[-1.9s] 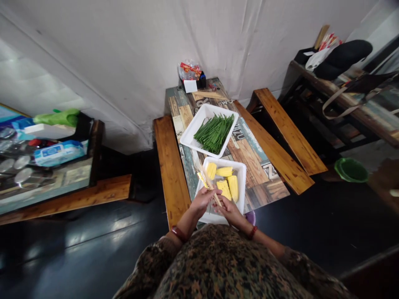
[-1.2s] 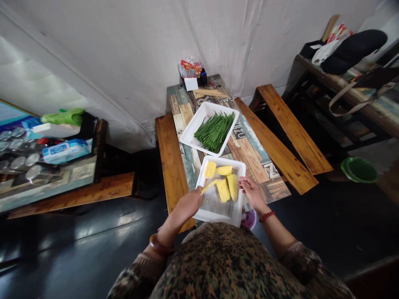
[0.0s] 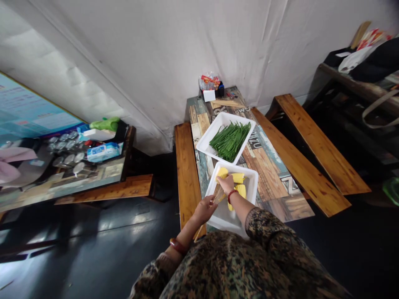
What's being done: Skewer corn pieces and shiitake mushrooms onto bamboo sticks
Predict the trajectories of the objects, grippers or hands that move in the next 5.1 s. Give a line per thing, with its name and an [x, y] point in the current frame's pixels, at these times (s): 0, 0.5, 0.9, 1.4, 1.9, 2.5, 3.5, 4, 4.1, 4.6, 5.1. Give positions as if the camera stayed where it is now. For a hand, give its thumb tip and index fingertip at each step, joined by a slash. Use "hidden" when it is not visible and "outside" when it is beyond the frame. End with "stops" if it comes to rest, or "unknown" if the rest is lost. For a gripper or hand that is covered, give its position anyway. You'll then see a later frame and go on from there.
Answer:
bundle of bamboo skewers: [217, 195] [217, 195] [218, 183] stops
thick yellow corn cob piece: [224, 176] [222, 174] [233, 182] [229, 197] [223, 200] [225, 202] [227, 206] stops
left hand: [216, 205]/[217, 198] [214, 201]/[217, 196] [218, 189]/[214, 175] [233, 208]/[227, 189] [227, 206]/[223, 193] [232, 213]/[227, 194] [232, 222]/[230, 207] stops

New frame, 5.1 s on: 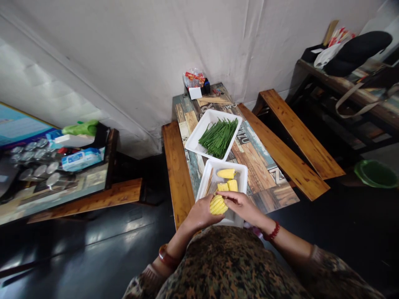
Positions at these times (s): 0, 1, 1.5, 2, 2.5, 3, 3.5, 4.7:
right hand: [222, 200]/[216, 193] [221, 194]/[215, 190] [224, 194]/[216, 189] [226, 189]/[219, 188] [223, 194]/[216, 188] [224, 190]/[217, 190] [222, 198]/[217, 190] [229, 189]/[226, 192]

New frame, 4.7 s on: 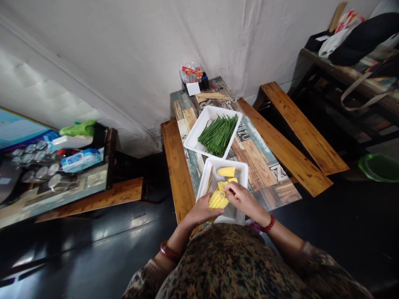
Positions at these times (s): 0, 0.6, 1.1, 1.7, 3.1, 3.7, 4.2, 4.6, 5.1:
thick yellow corn cob piece: [218, 199] [217, 189] [227, 193] [228, 194] [221, 195] [221, 191] [221, 190] [223, 190] [220, 192]
left hand: [223, 211]/[219, 200] [223, 200]/[221, 181] [219, 196]/[217, 184] [217, 201]/[221, 194] [207, 198]/[211, 198] [210, 195]/[213, 193] [212, 197]/[214, 195] [213, 196]/[216, 193] [212, 200]/[216, 199]
right hand: [228, 191]/[225, 194] [221, 203]/[219, 182] [226, 201]/[225, 182] [227, 202]/[232, 185] [223, 199]/[228, 185] [223, 196]/[228, 181] [222, 196]/[227, 178] [224, 195]/[228, 179] [221, 198]/[225, 180]

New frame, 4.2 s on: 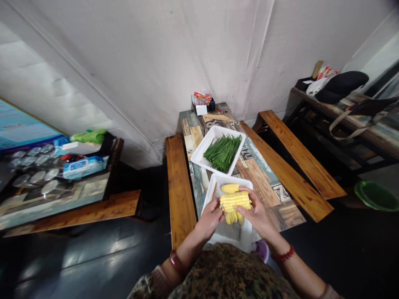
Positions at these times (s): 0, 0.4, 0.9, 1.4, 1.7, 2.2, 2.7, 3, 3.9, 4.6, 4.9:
right hand: [237, 207]/[240, 190] [240, 205]/[242, 191] [236, 209]/[238, 192] [237, 208]/[240, 192] [237, 210]/[240, 192] [238, 207]/[240, 191] [235, 208]/[239, 189] [233, 212]/[236, 193] [234, 203]/[236, 192] [228, 208]/[232, 192] [232, 202]/[235, 190]

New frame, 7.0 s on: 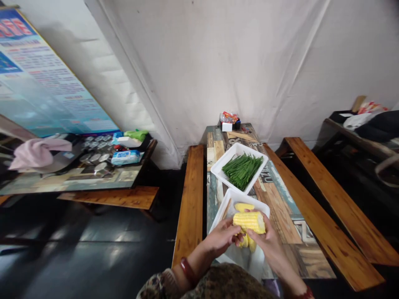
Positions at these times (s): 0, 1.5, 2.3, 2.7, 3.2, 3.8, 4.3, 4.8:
thick yellow corn cob piece: [249, 223] [250, 217] [253, 218] [253, 220] [253, 219] stops
left hand: [242, 227]/[245, 228] [244, 226]/[244, 225] [244, 223]/[244, 225] [244, 221]/[245, 222] [243, 225]/[243, 222] [246, 221]/[246, 220] [244, 221]/[243, 215] [246, 221]/[245, 214]
right hand: [247, 228]/[252, 213] [252, 221]/[253, 207] [257, 221]/[257, 206] [256, 229]/[258, 210] [257, 226]/[256, 209] [258, 226]/[258, 209] [254, 229]/[257, 211] [256, 225]/[258, 208]

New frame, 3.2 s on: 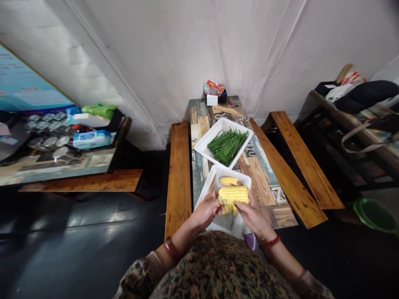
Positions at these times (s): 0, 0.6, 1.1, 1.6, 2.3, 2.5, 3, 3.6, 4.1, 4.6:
left hand: [224, 202]/[223, 198] [227, 198]/[226, 197] [224, 198]/[224, 193] [227, 198]/[226, 191] [226, 198]/[228, 193] [227, 198]/[227, 194] [225, 201]/[224, 195] [227, 194]/[226, 195] [225, 195]/[223, 194] [227, 198]/[223, 198]
right hand: [237, 202]/[237, 186] [238, 202]/[239, 185] [234, 205]/[237, 187] [236, 201]/[239, 184] [232, 204]/[237, 187] [230, 207]/[234, 189] [230, 204]/[235, 188] [235, 199]/[238, 184] [234, 196]/[236, 184] [233, 196]/[235, 184]

